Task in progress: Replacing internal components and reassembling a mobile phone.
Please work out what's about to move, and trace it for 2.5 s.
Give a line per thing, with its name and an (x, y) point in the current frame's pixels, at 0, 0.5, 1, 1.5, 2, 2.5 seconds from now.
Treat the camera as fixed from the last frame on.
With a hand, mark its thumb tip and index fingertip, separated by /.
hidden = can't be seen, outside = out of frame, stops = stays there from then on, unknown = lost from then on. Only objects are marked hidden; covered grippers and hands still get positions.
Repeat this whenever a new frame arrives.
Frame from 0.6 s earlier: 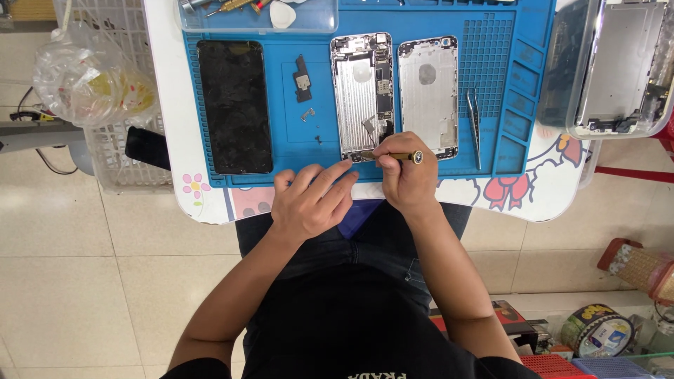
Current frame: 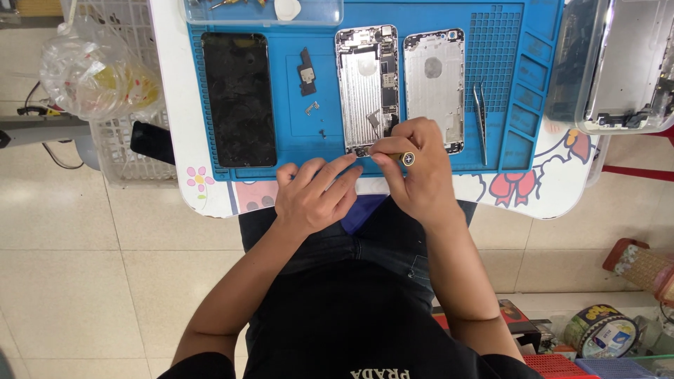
right hand: (372, 153)/(376, 146) (369, 146)/(378, 148) (362, 159)/(345, 137) (358, 139)/(374, 124) (366, 152)/(362, 135) (342, 164)/(357, 149)

